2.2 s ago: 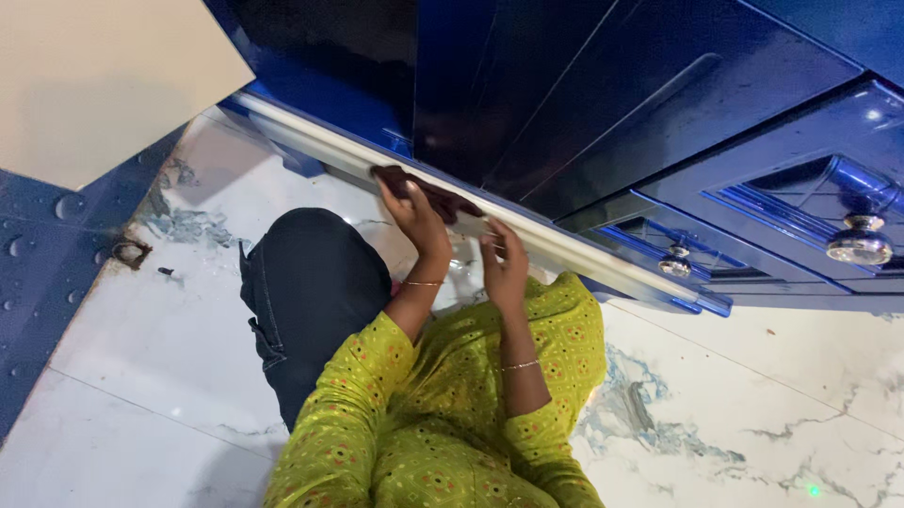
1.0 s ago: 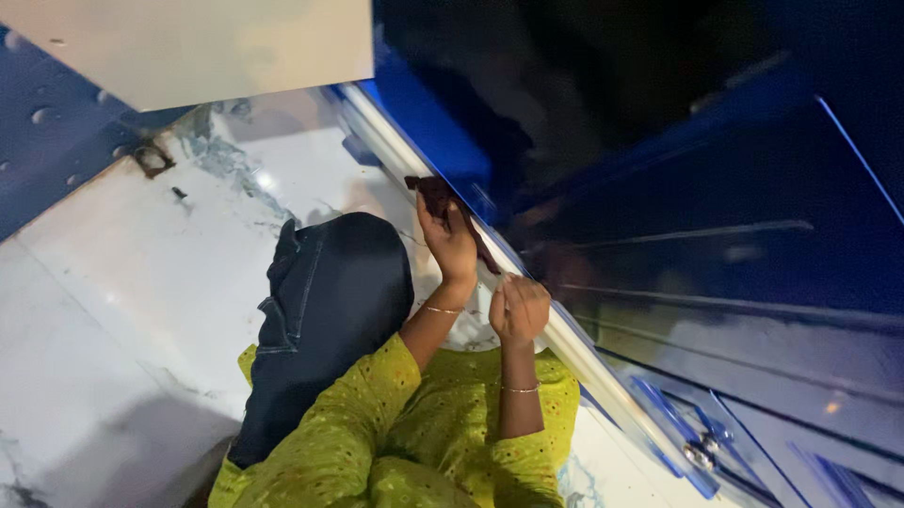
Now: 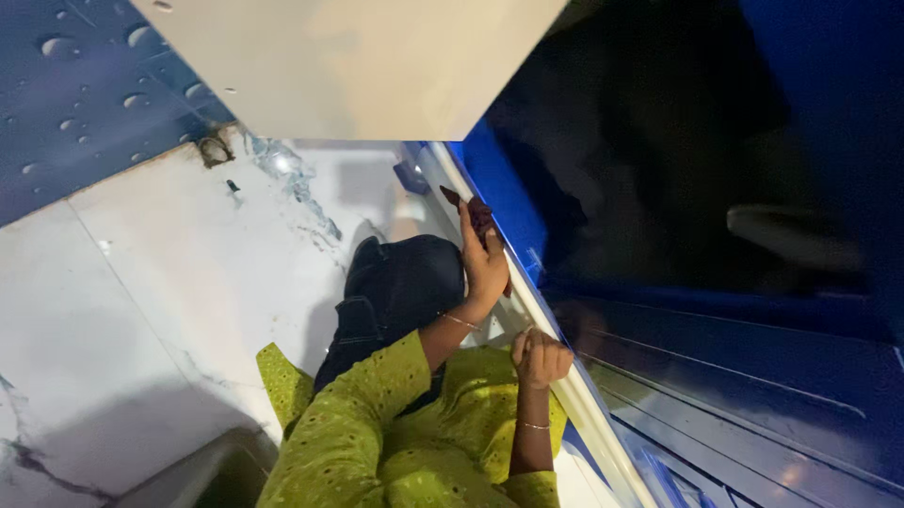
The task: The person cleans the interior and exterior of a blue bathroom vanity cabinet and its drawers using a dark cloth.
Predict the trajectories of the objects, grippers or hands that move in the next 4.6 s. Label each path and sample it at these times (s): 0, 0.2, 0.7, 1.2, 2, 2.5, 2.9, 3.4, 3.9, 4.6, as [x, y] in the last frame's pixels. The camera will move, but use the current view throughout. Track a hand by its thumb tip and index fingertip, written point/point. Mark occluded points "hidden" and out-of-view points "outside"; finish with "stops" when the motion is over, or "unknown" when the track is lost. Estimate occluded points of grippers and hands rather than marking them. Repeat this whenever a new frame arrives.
dark maroon cloth: [480, 219] [467, 203] [450, 170] [440, 166] [433, 177] [431, 178] [436, 186] [222, 203] [164, 78] [270, 162]
blue cabinet door with cream inner face: [346, 66] [346, 66] [346, 66] [346, 66] [346, 66] [346, 66] [346, 66] [346, 66] [346, 66] [392, 29]
left hand: [490, 230]/[461, 202] [478, 213]/[447, 185] [458, 181]/[431, 156] [441, 172]/[425, 156] [450, 190]/[425, 177] [427, 176]/[419, 171] [430, 187]/[432, 187] [222, 223]/[198, 187] [152, 96]/[149, 39] [269, 185]/[241, 143]
right hand: [531, 327]/[533, 330] [528, 327]/[531, 329] [524, 323]/[527, 325] [521, 322]/[526, 320] [521, 319]/[527, 319] [520, 315]/[523, 317] [517, 319]/[522, 315] [520, 319]/[525, 319] [522, 322]/[528, 326] [383, 258]/[399, 239]

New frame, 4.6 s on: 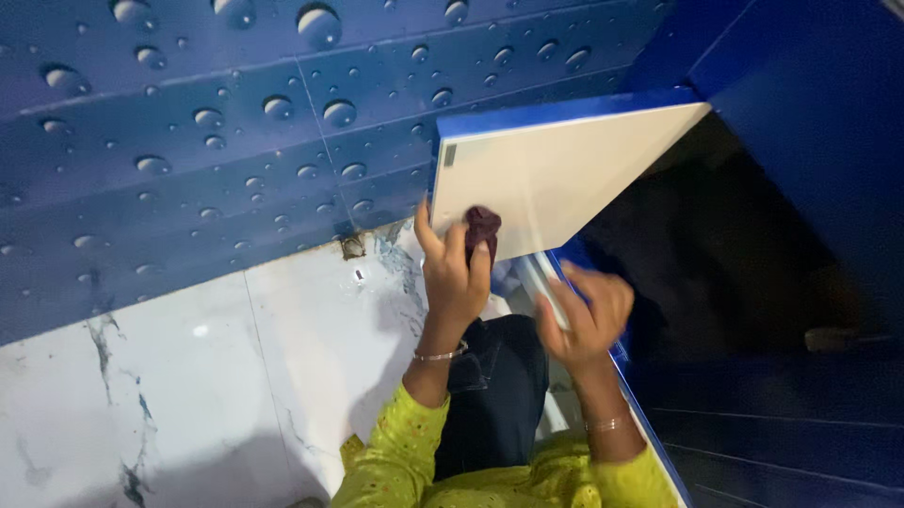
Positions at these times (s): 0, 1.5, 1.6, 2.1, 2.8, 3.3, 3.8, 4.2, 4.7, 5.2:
dark maroon cloth: [482, 230] [702, 349] [702, 347] [681, 341] [642, 294] [578, 253] [547, 273] [562, 324] [584, 332] [649, 272]
blue cabinet door with cream inner face: [544, 169] [685, 251] stops
left hand: [479, 243]/[467, 219] [723, 359]/[704, 339] [725, 358]/[704, 338] [687, 351]/[681, 324] [635, 291]/[636, 260] [576, 258]/[564, 230] [538, 261]/[524, 243] [548, 301]/[536, 284] [576, 329]/[576, 306] [653, 280]/[647, 256]
right hand: [539, 296]/[553, 283] [773, 382]/[772, 375] [772, 380]/[773, 374] [749, 381]/[759, 377] [741, 372]/[740, 373] [691, 338]/[696, 328] [662, 314]/[659, 302] [656, 314]/[653, 304] [651, 314]/[655, 305] [650, 327]/[654, 318]

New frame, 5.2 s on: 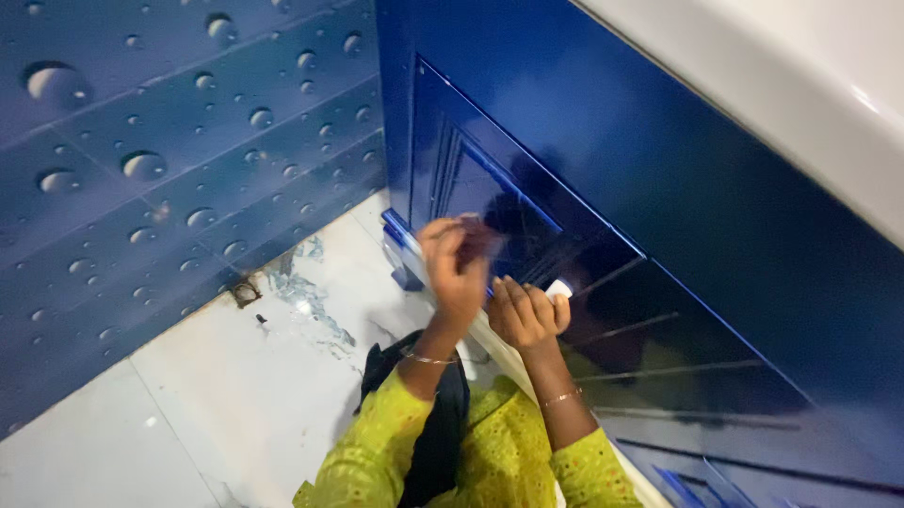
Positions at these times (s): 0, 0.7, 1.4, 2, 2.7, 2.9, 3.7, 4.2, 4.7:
dark maroon cloth: [475, 243] [572, 93] outside [504, 1] [484, 28] outside [423, 59] outside outside
left hand: [483, 248]/[467, 228] [561, 107]/[518, 34] outside outside outside/[403, 58] outside/[383, 23] [362, 13]/[397, 80] outside outside
right hand: [500, 291]/[500, 282] [495, 304]/[497, 291] [558, 159]/[580, 89] outside outside outside outside outside outside

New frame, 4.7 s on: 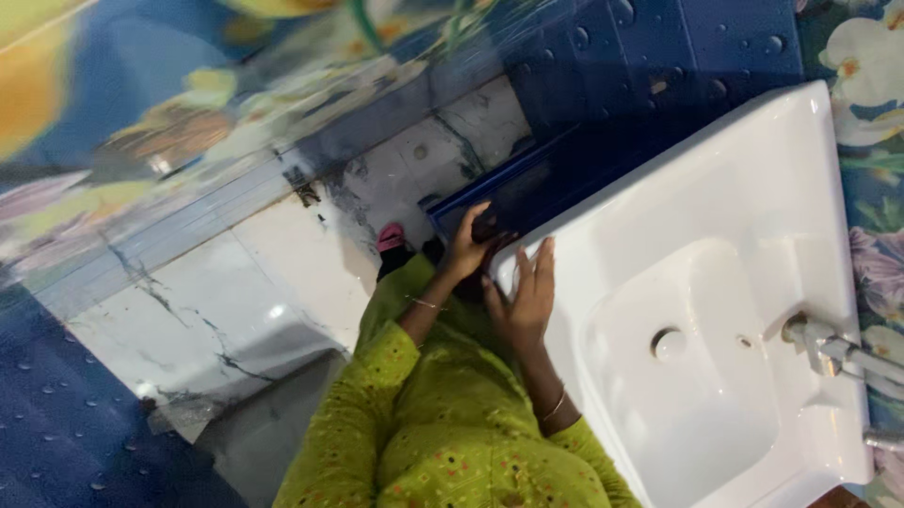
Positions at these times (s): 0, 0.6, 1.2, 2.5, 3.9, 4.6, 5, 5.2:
dark maroon cloth: [492, 236] [509, 220] [511, 211] [594, 175] [618, 148] [656, 137] [684, 124] [700, 124]
left hand: [504, 234]/[491, 202] [520, 234]/[514, 191] [516, 229]/[520, 188] [599, 178]/[605, 153] [627, 163]/[625, 117] [664, 144]/[669, 108] [694, 129]/[701, 93] [710, 125]/[717, 90]
right hand: [489, 279]/[522, 247] [497, 270]/[524, 239] [522, 228]/[529, 205] [626, 132]/[638, 152] [625, 138]/[643, 153] [631, 132]/[643, 146] stops

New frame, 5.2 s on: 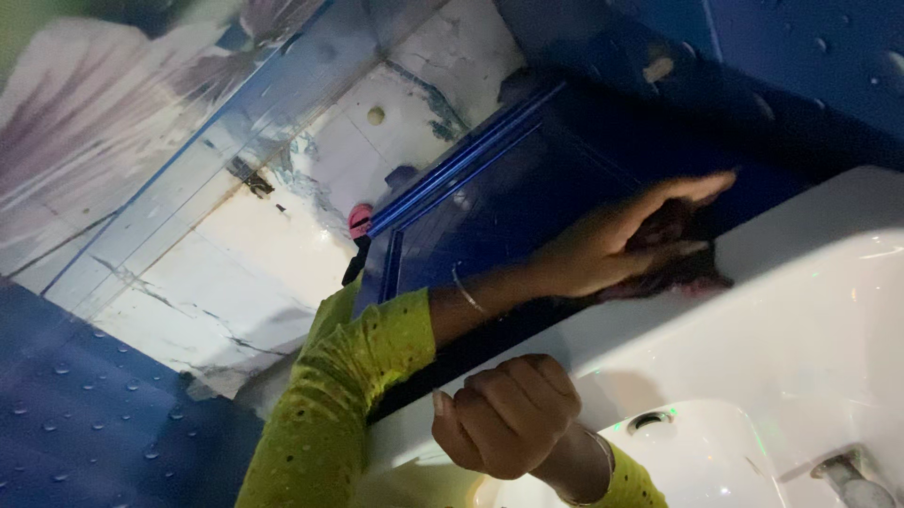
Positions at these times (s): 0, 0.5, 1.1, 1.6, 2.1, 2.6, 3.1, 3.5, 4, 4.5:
dark maroon cloth: [667, 251] [581, 255] [385, 348] [386, 499] outside outside outside outside outside outside
left hand: [688, 254]/[712, 183] [591, 259]/[610, 205] [380, 358]/[392, 317] [311, 477]/[314, 443] outside outside outside outside outside outside
right hand: [442, 388]/[471, 403] [447, 391]/[474, 412] [382, 410]/[411, 414] outside outside outside outside outside outside outside

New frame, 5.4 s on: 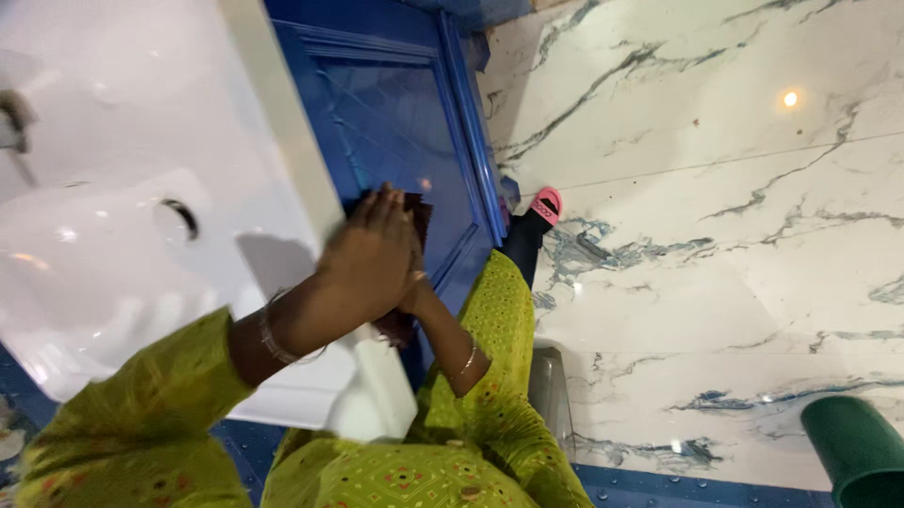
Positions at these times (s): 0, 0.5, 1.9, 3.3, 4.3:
dark maroon cloth: [412, 233] [432, 231] [498, 306] [360, 179] [423, 276]
left hand: [417, 278]/[402, 211] [403, 242]/[411, 207] [578, 307]/[491, 303] [421, 315]/[382, 320] [437, 368]/[442, 351]
right hand: [371, 271]/[376, 227] [401, 266]/[408, 221] [449, 320]/[406, 338] [338, 81]/[339, 125] [396, 256]/[382, 257]

